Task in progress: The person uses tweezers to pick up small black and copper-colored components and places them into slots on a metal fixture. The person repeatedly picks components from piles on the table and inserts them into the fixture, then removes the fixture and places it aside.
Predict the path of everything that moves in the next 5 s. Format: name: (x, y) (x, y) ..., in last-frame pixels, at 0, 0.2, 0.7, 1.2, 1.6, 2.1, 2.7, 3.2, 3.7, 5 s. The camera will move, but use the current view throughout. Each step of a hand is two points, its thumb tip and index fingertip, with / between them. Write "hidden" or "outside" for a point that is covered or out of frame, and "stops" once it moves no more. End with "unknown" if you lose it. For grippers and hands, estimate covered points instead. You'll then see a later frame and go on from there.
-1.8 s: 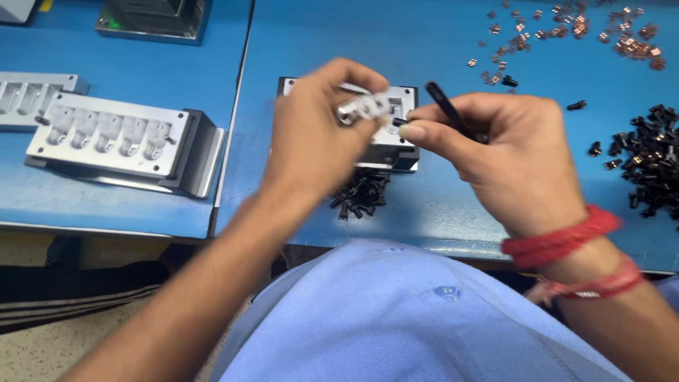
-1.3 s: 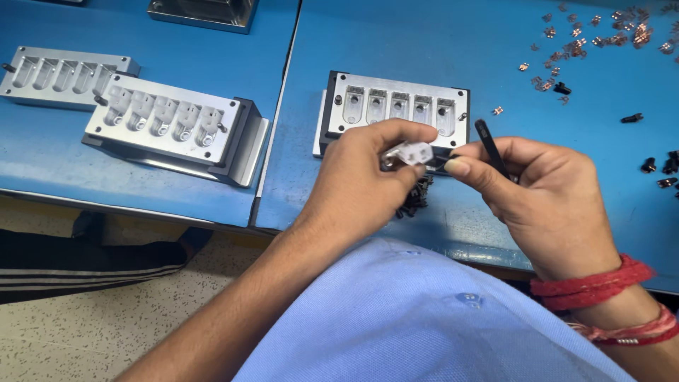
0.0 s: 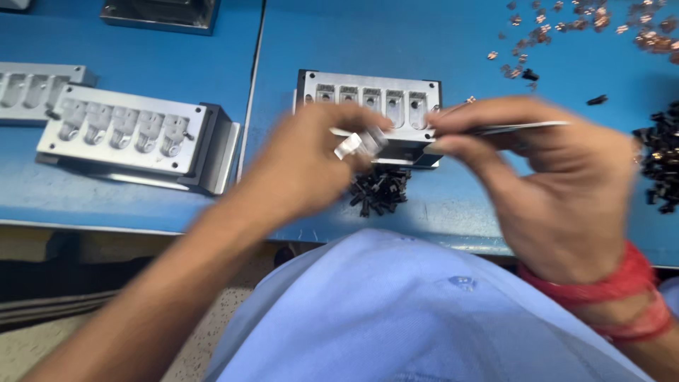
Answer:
black tweezers: (509, 128) (546, 108) (581, 112) (538, 103) (480, 182) (491, 167) (503, 124) (483, 171) (468, 205) (514, 128)
translucent white plastic housing: (359, 144) (328, 96) (327, 102) stops
small black plastic plunger: (331, 195) (331, 195) (331, 195) (387, 174) (427, 158) (450, 163) (468, 167) stops
small black plastic plunger: hidden hidden hidden hidden hidden hidden hidden (413, 168) (413, 196) (464, 189)
left hand: (374, 157)/(388, 124) (336, 108)/(326, 77) (349, 205)/(332, 175) (376, 169)/(378, 166) (419, 175)/(415, 164) (399, 190)/(380, 161) (398, 185)/(388, 166) (397, 176)/(394, 166) (392, 190)/(406, 177) (411, 163)/(410, 167)
right hand: (437, 142)/(443, 118) (505, 111)/(516, 97) (555, 119)/(550, 121) (498, 110)/(504, 105) (441, 184)/(443, 150) (452, 183)/(463, 167) (464, 134)/(472, 120) (439, 176)/(443, 158) (417, 199)/(418, 161) (478, 129)/(493, 120)

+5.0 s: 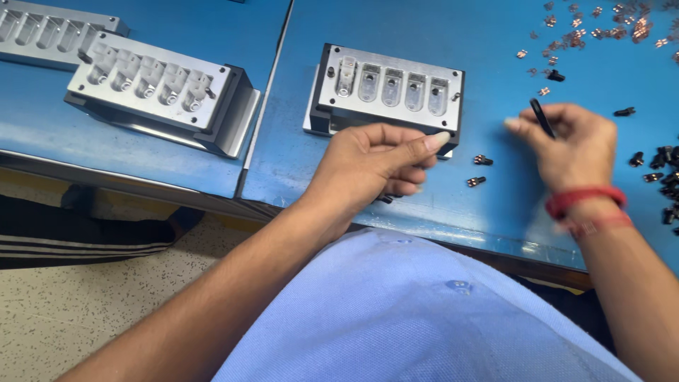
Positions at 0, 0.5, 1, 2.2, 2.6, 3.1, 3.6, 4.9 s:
black tweezers: (543, 119) (505, 188) (528, 204) (539, 191) (522, 199) (519, 185) (586, 78) (564, 174)
small black plastic plunger: hidden (461, 174) (492, 201) hidden hidden hidden (507, 190) (507, 190)
small black plastic plunger: hidden hidden hidden hidden (473, 192) (498, 195) (518, 198) (518, 198)
left hand: (432, 143)/(429, 149) (453, 164)/(447, 192) (500, 189)/(476, 205) (478, 151)/(462, 149) (459, 180)/(461, 179) (471, 198)/(450, 174) (434, 214)/(424, 203) (485, 163)/(480, 137)
right hand: (504, 117)/(521, 110) (460, 180)/(471, 166) (493, 214)/(501, 191) (503, 190)/(503, 173) (485, 198)/(485, 178) (487, 207)/(489, 187) (543, 83)/(567, 80) (510, 170)/(524, 136)

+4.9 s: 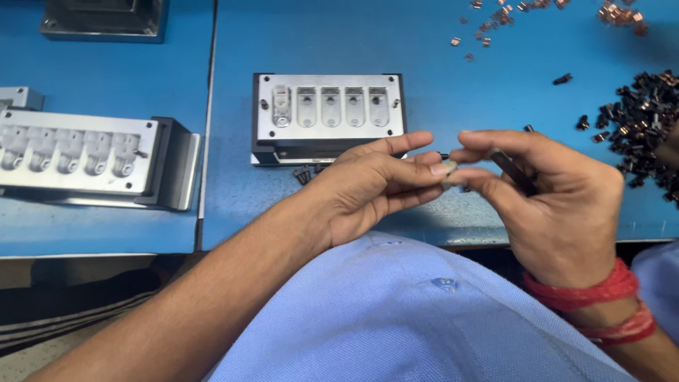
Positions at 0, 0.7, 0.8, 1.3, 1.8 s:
black tweezers: (513, 172) (618, 163) (627, 106) (524, 97) (495, 185)
small black plastic plunger: (447, 159) (501, 184) (501, 184) (501, 184) hidden
left hand: (439, 170)/(433, 140) (546, 145)/(550, 134) (545, 143)/(543, 130) (420, 148)/(424, 151) (435, 183)/(434, 173)
right hand: (462, 175)/(469, 139) (572, 139)/(578, 137) (577, 87)/(583, 93) (484, 101)/(488, 85) (458, 195)/(450, 171)

